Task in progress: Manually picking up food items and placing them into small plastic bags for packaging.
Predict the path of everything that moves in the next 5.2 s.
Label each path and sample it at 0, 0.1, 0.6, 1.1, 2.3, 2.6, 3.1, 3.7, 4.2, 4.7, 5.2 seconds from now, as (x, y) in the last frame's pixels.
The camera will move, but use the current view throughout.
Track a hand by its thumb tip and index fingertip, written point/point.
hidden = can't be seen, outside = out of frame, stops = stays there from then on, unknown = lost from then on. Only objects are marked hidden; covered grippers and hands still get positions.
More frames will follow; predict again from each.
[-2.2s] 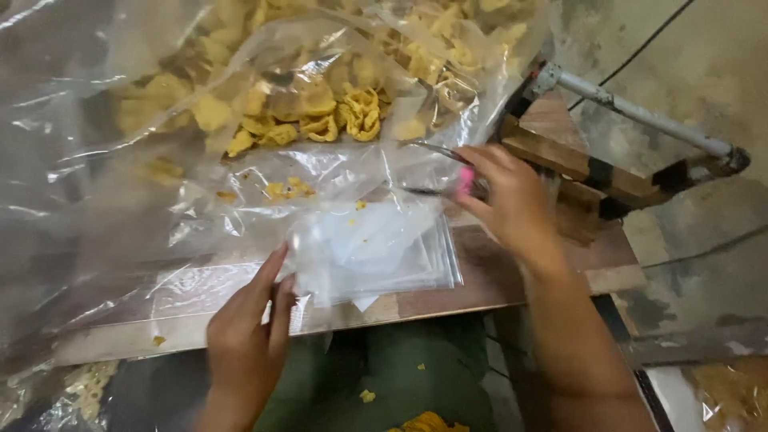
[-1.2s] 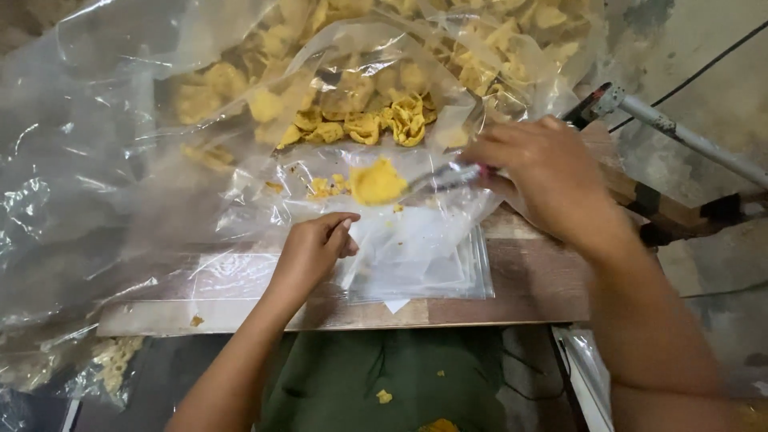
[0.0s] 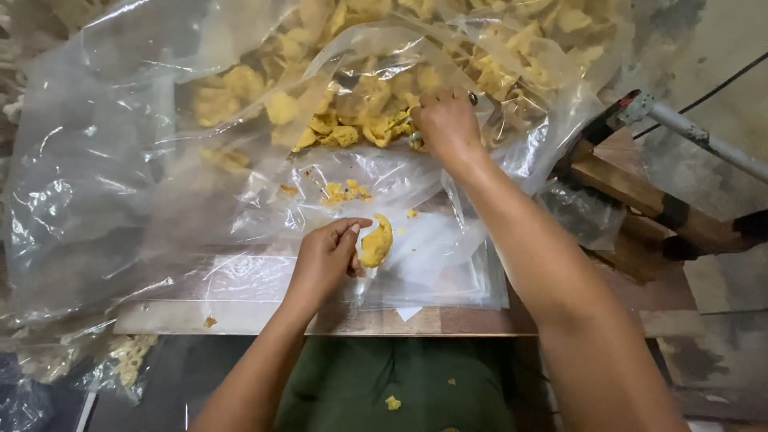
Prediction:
metal tongs with pink band: (420, 122) (422, 124) (478, 194) (481, 209) (478, 263) (466, 244) (501, 178) (400, 132) (402, 128) (518, 207) (601, 190)
small clear plastic bag: (373, 254) (375, 254) (397, 256) (397, 258) (415, 264) (417, 264) (409, 234) (354, 262) (355, 266) (398, 271) (414, 270)
yellow chip: (376, 242) (376, 241) (397, 246) (401, 251) (419, 260) (425, 262) hidden hidden hidden hidden hidden
yellow chip: (384, 128) (388, 128) (411, 216) (403, 219) (414, 240) (421, 235) (424, 213) (353, 250) (354, 258) (397, 265) (411, 265)
yellow chip: hidden hidden hidden hidden hidden hidden hidden hidden (358, 129) (452, 231) (513, 203)
left hand: (354, 228)/(370, 226) (355, 227)/(369, 224) (376, 221)/(387, 216) (365, 215)/(381, 208) (397, 217)/(398, 178) (399, 220)/(404, 186) (415, 287)/(365, 219) (367, 275)/(337, 237) (372, 283)/(336, 230) (393, 288)/(385, 245) (406, 291)/(400, 243)
right hand: (425, 120)/(423, 119) (426, 126)/(424, 118) (492, 209)/(471, 186) (503, 230)/(485, 201) (499, 266)/(471, 232) (488, 248)/(479, 236) (517, 187)/(511, 167) (415, 160)/(408, 130) (425, 151)/(422, 125) (552, 205)/(527, 179) (633, 211)/(613, 159)

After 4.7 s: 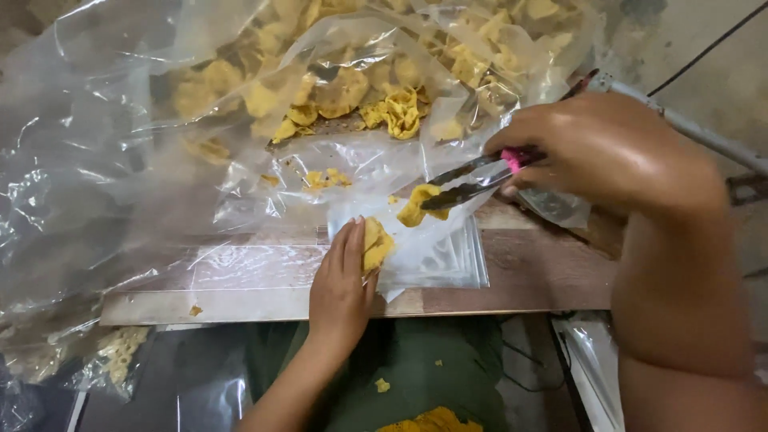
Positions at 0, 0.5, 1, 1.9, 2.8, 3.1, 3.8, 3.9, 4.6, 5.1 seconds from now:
metal tongs with pink band: (482, 176) (559, 157) (541, 175) (516, 183) (545, 257) (590, 271) stops
small clear plastic bag: (376, 248) (391, 248) (401, 250) (424, 256) (440, 274) (474, 278) (521, 250) (523, 238) (579, 230) (595, 209)
yellow chip: (376, 244) (390, 244) (401, 246) (421, 260) (436, 289) (464, 296) (508, 276) (515, 273) (560, 252) (579, 224)
yellow chip: (422, 204) (480, 175) (479, 187) (444, 221) (445, 245) (482, 257) (519, 248) (519, 236) (584, 231) (596, 208)
left hand: (373, 266)/(362, 223) (385, 269)/(376, 221) (389, 270)/(390, 227) (430, 283)/(412, 218) (438, 301)/(421, 238) (472, 309)/(458, 242) (528, 220)/(538, 206) (527, 207)/(535, 196) (578, 185)/(578, 156) (562, 178)/(563, 179)
right hand: (514, 174)/(491, 151) (588, 175)/(569, 128) (577, 187)/(564, 155) (530, 207)/(520, 159) (537, 287)/(559, 246) (531, 241)/(517, 203) (557, 216)/(546, 212) (591, 208)/(579, 206) (663, 197)/(665, 187) (653, 203)/(651, 205)

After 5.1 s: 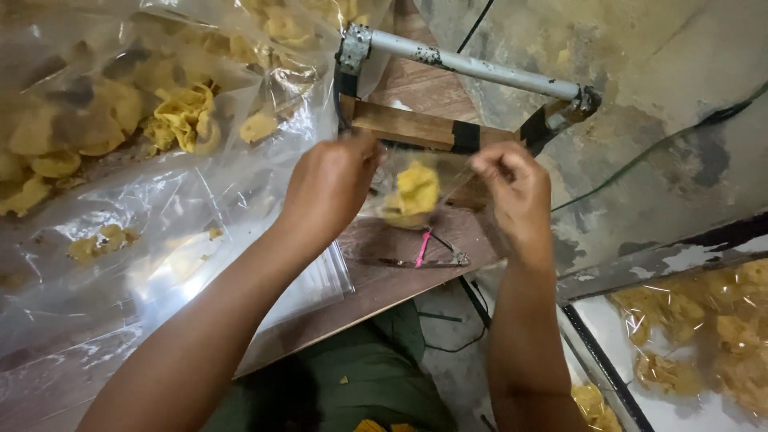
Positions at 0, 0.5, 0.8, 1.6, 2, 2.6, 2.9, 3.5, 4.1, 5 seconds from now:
small clear plastic bag: (416, 186) (433, 144) (433, 141) (337, 224) (285, 266) (322, 330) (312, 344) (315, 315) (642, 386) hidden
yellow chip: (406, 208) (418, 179) (417, 175) hidden hidden hidden hidden hidden hidden hidden
yellow chip: (418, 185) (441, 133) (440, 129) (334, 219) (281, 255) (322, 328) (314, 341) (313, 311) hidden hidden
left hand: (371, 163)/(372, 163) (403, 70)/(407, 74) (404, 67)/(408, 68) (306, 189)/(307, 189) (210, 223)/(219, 228) (345, 364)/(308, 299) (346, 353)/(311, 309) (329, 325)/(304, 289) outside/(492, 390) (320, 336)/(321, 306)
right hand: (470, 162)/(470, 163) (510, 95)/(507, 105) (511, 94)/(505, 104) (395, 176)/(402, 178) (395, 233)/(365, 220) (355, 359)/(362, 274) (321, 376)/(333, 311) (345, 343)/(365, 272) (643, 382)/(645, 390) (347, 333)/(348, 330)

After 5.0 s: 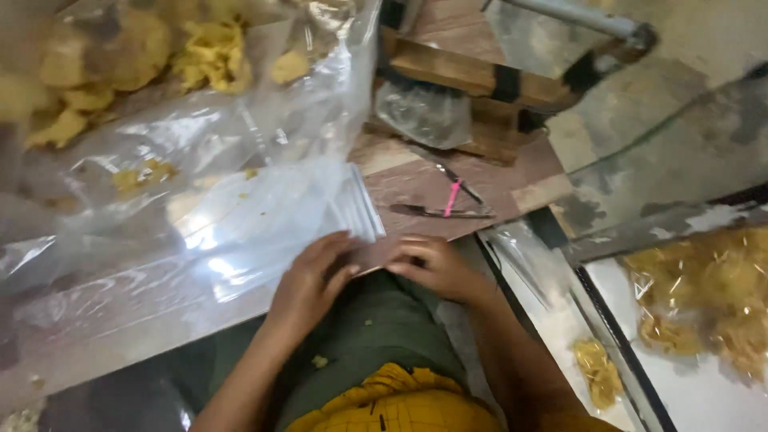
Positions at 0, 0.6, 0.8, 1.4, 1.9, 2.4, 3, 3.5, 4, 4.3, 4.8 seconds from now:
small clear plastic bag: hidden hidden hidden hidden hidden hidden (280, 233) (293, 225) (281, 220) (270, 231) (283, 258)
left hand: (357, 270)/(358, 243) (292, 251)/(291, 240) (292, 252)/(293, 245) (282, 253)/(285, 250) (282, 258)/(284, 252) (280, 256)/(281, 249) (283, 256)/(283, 249) (247, 251)/(252, 240) (206, 226)/(216, 229) (222, 238)/(227, 236) (270, 249)/(261, 254)
right hand: (383, 268)/(383, 266) (321, 237)/(320, 236) (319, 239)/(322, 238) (313, 239)/(314, 238) (315, 231)/(316, 236) (313, 229)/(314, 234) (316, 229)/(316, 233) (346, 198)/(345, 199) (348, 162)/(350, 158) (293, 196)/(311, 156) (292, 244)/(311, 217)

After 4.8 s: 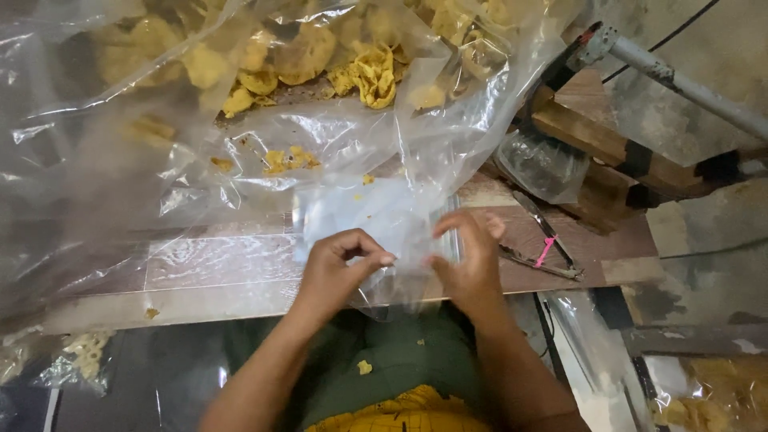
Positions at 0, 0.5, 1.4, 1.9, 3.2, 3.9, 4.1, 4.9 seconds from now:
metal tongs with pink band: (540, 247) (540, 247) (465, 136) (384, 72) (373, 148) (367, 164) (358, 150) (361, 144)
small clear plastic bag: (408, 270) (428, 276) (315, 271) (287, 271) (279, 266) (284, 268) (286, 267) (224, 208)
crumpled yellow chip: (372, 76) (372, 76) (372, 76) (358, 82) (311, 159) (320, 163) (317, 155) (321, 140)
left hand: (396, 258)/(386, 260) (402, 296)/(434, 261) (296, 255)/(311, 242) (272, 251)/(289, 239) (267, 242)/(284, 224) (272, 242)/(289, 226) (275, 239)/(292, 223) (205, 175)/(225, 152)
right hand: (425, 260)/(436, 239) (442, 254)/(447, 227) (458, 165)/(477, 108) (398, 85)/(402, 69) (367, 179)/(388, 132) (367, 185)/(383, 156) (370, 166)/(379, 140) (366, 160)/(380, 124)

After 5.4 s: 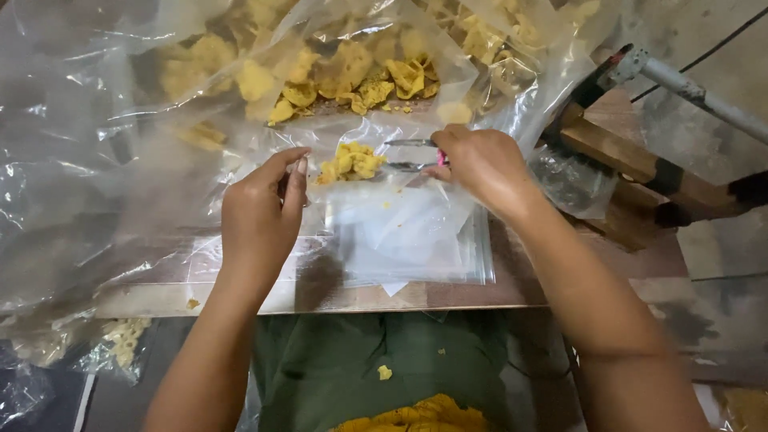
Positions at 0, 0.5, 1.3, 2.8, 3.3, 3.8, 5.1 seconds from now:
metal tongs with pink band: (420, 155) (403, 164) (414, 181) (409, 171) (417, 182) (408, 171) (427, 184)
small clear plastic bag: (302, 198) (310, 196) (290, 165) (292, 174) (294, 178) (292, 177) (269, 175)
crumpled yellow chip: (356, 161) (361, 145) (379, 163) (381, 152) (382, 152) (380, 150) (388, 158)
left hand: (299, 165)/(309, 155) (304, 165)/(310, 153) (363, 184)/(363, 187) (370, 173)/(364, 176) (373, 176)/(367, 174) (375, 176)/(368, 176) (347, 163)/(344, 163)
right hand: (429, 175)/(438, 147) (420, 167)/(421, 163) (429, 183)/(429, 179) (426, 167)/(441, 178) (424, 177)/(433, 188) (418, 166)/(439, 176) (424, 174)/(432, 195)

